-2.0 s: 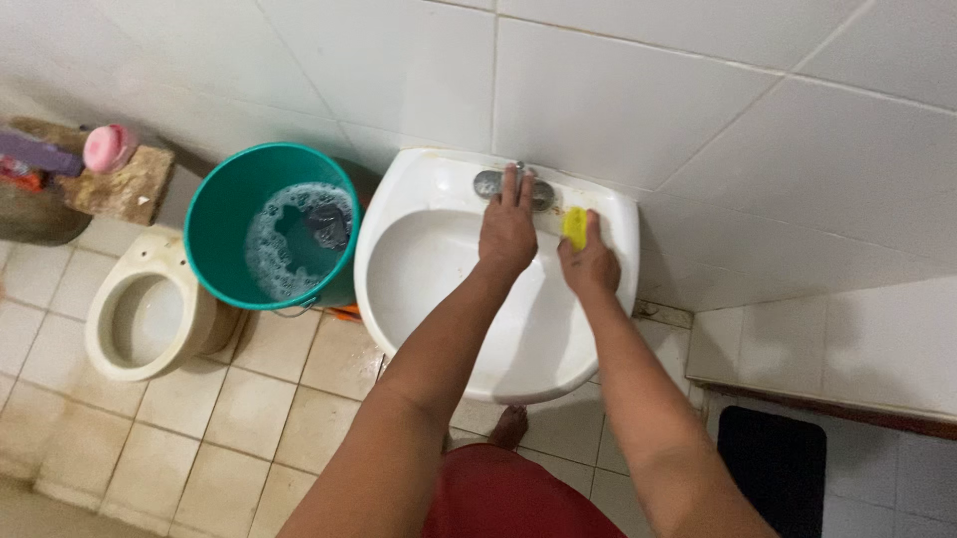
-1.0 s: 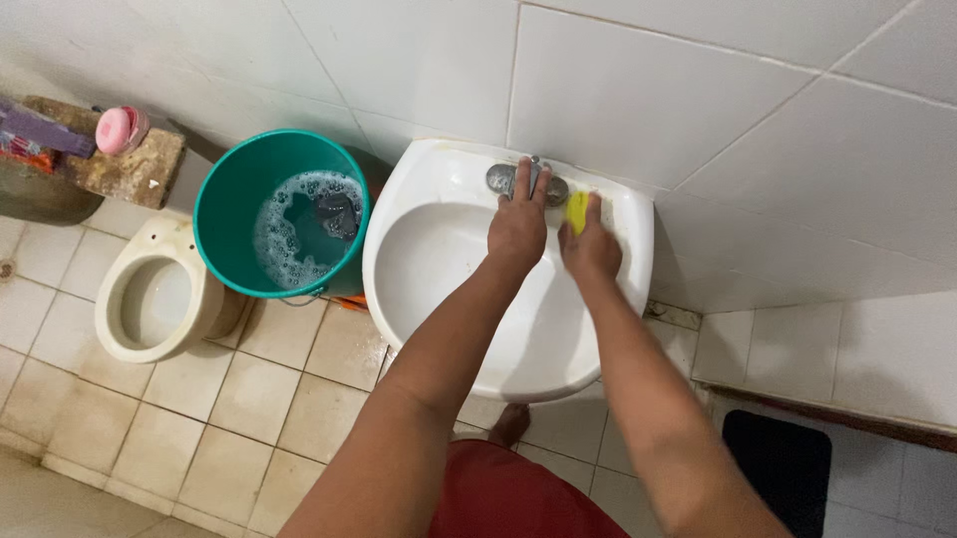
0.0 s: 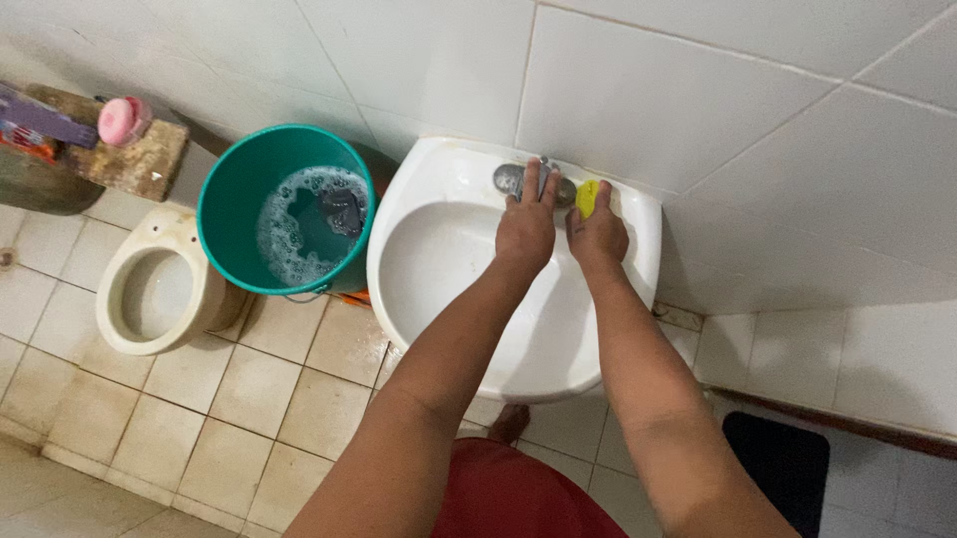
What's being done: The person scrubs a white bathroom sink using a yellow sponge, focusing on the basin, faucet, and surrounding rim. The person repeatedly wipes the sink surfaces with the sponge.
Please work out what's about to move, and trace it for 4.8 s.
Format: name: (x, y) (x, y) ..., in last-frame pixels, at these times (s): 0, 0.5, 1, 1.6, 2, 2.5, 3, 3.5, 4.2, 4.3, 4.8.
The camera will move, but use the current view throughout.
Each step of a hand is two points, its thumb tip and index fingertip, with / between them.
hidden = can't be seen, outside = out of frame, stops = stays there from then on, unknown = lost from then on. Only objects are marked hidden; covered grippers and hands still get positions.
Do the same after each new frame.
yellow scrubbing sponge: (588, 200) (585, 204) (571, 222) (577, 233) (584, 235) (564, 229) (564, 208) (564, 207) (564, 214) (570, 197) (571, 197)
right hand: (573, 213)/(610, 182) (570, 217)/(604, 184) (558, 234)/(589, 206) (562, 245)/(598, 221) (570, 244)/(606, 219) (548, 236)/(583, 210) (553, 216)/(588, 189) (548, 220)/(580, 189) (549, 220)/(580, 192) (555, 205)/(587, 181) (557, 206)/(592, 178)

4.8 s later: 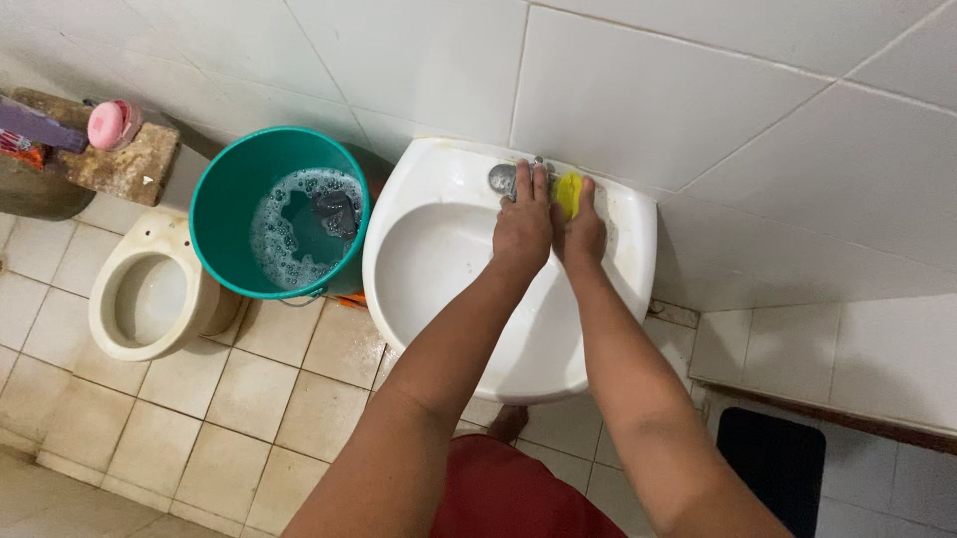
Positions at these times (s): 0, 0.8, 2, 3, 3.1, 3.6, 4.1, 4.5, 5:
yellow scrubbing sponge: (568, 196) (567, 215) (583, 200) (587, 204) (587, 226) (586, 227) (587, 232) (595, 227) (608, 238)
left hand: (548, 216)/(535, 165) (551, 227)/(537, 167) (535, 229)/(534, 167) stops
right hand: (554, 205)/(589, 177) (553, 224)/(587, 196) (570, 214)/(599, 180) (575, 220)/(605, 184) (577, 240)/(604, 204) (575, 241)/(601, 207) (577, 247)/(605, 213) (584, 240)/(611, 205) (597, 251)/(625, 219)

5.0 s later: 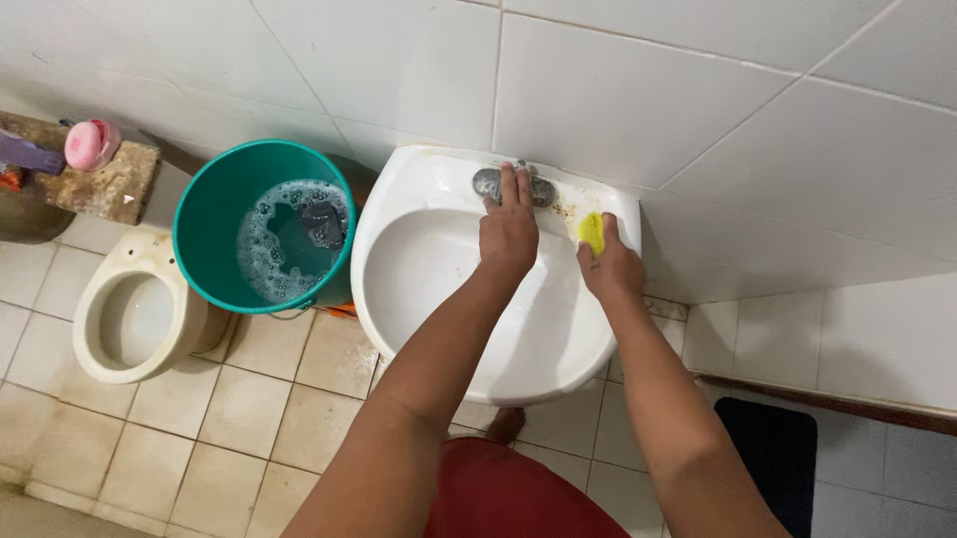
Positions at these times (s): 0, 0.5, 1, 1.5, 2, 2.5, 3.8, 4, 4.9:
yellow scrubbing sponge: (592, 235) (595, 234) (593, 226) (592, 211) (594, 210) (594, 212) (604, 213) (612, 241) (623, 236)
left hand: (520, 230)/(515, 167) (516, 228)/(514, 168) (515, 229)/(512, 169) (514, 230)/(513, 171) (516, 232)/(514, 171) (517, 230)/(515, 169) (569, 289)/(581, 239) (574, 289)/(585, 238) (584, 290)/(594, 234)
right hand: (582, 249)/(607, 216) (585, 246)/(613, 214) (581, 238)/(609, 206) (580, 222)/(611, 189) (583, 224)/(610, 194) (583, 224)/(610, 193) (593, 224)/(622, 194) (599, 250)/(630, 219) (609, 240)/(647, 218)

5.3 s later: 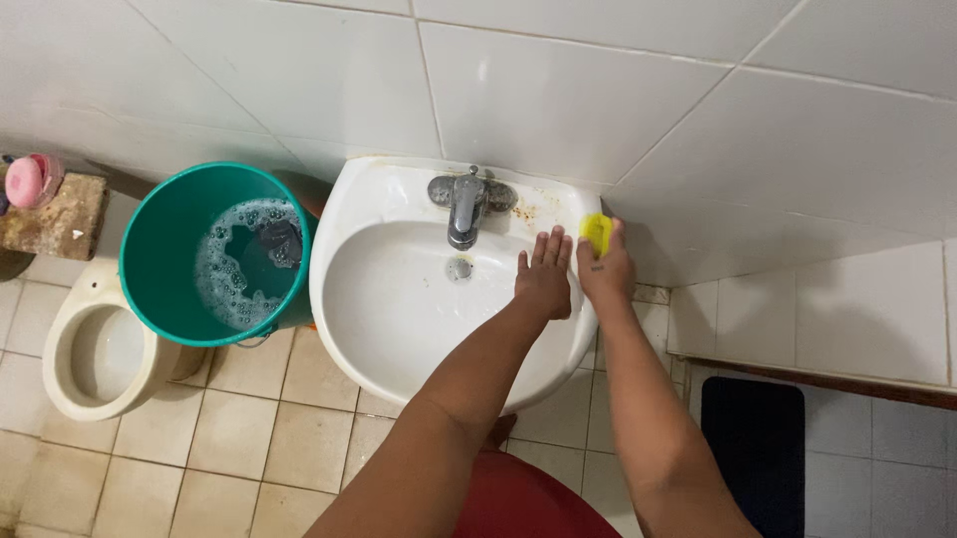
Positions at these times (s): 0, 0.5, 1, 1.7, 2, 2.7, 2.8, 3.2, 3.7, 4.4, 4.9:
yellow scrubbing sponge: (597, 235) (605, 227) (604, 235) (608, 250) (608, 248) (591, 325) (590, 326) (591, 315) (595, 261) (587, 255) (565, 238)
left hand: (557, 303)/(564, 235) (556, 305)/(562, 233) (550, 300)/(561, 234) (550, 291)/(565, 236) (562, 346)/(580, 287) (556, 408)/(564, 349) (557, 407)/(566, 349) (545, 399)/(565, 346) (547, 387)/(563, 344) stops
right hand: (583, 241)/(618, 217) (594, 234)/(629, 218) (592, 242)/(627, 220) (594, 258)/(627, 238) (594, 247)/(625, 226) (576, 333)/(610, 302) (575, 334)/(610, 303) (576, 326)/(607, 294) (584, 274)/(611, 241) (575, 268)/(607, 234) (553, 254)/(577, 217)

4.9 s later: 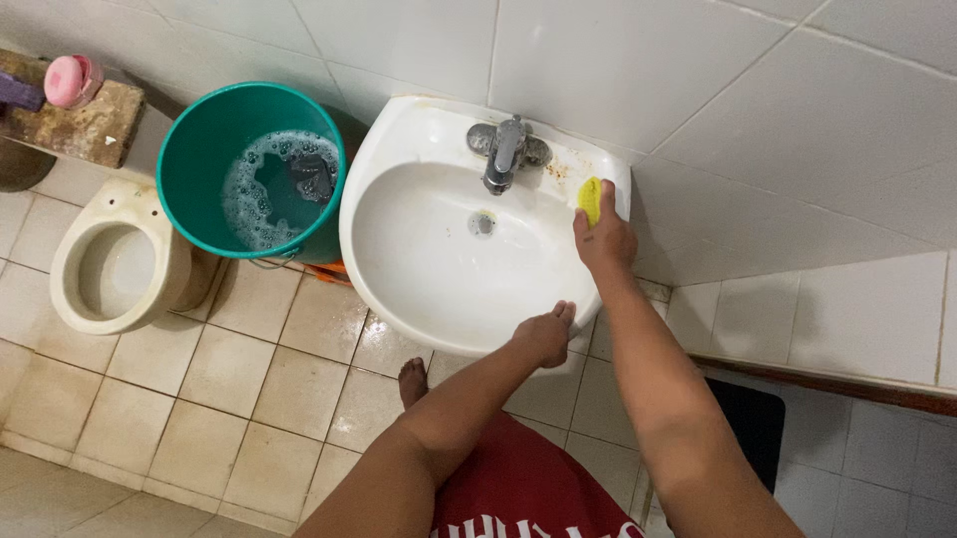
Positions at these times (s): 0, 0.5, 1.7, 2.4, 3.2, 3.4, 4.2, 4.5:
yellow scrubbing sponge: (591, 200) (591, 255) (505, 320) (485, 317) (514, 317) (518, 317) (443, 302) (496, 307)
left hand: (551, 342)/(568, 302) (560, 338)/(552, 288) (496, 336)/(500, 280) (465, 332)/(470, 278) (431, 309)/(449, 265) (430, 310)/(448, 266) (437, 316)/(436, 268) (435, 312)/(441, 273)
right hand: (578, 214)/(605, 181) (581, 271)/(603, 239) (503, 342)/(524, 300) (475, 335)/(507, 302) (501, 330)/(539, 306) (504, 329)/(541, 307) (432, 324)/(463, 283) (485, 320)/(513, 293)

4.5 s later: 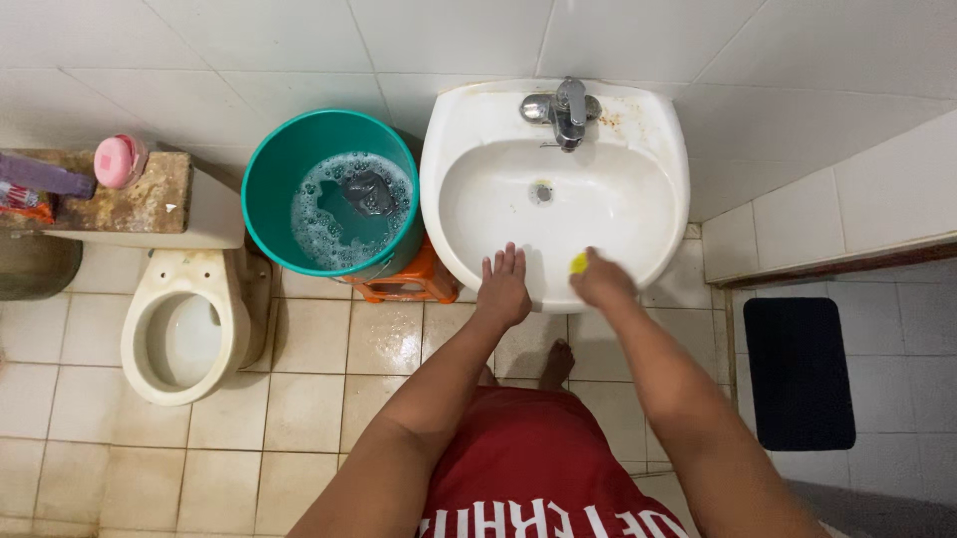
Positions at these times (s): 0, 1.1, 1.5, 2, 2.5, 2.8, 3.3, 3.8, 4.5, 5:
yellow scrubbing sponge: (580, 265) (580, 235) (579, 230) (599, 211) (562, 214) (536, 240) (532, 240) (533, 232) (548, 222) (549, 236)
left hand: (520, 286)/(516, 249) (523, 327)/(520, 263) (539, 286)/(520, 260) (535, 278)/(519, 251) (536, 275)/(518, 247) stops
right hand: (575, 278)/(591, 248) (570, 247)/(593, 233) (571, 244)/(594, 230) (586, 228)/(607, 217) (553, 230)/(571, 217) (535, 255)/(552, 242) (531, 252)/(548, 238) (531, 248)/(547, 233) (546, 238)/(562, 224) (544, 248)/(562, 233)

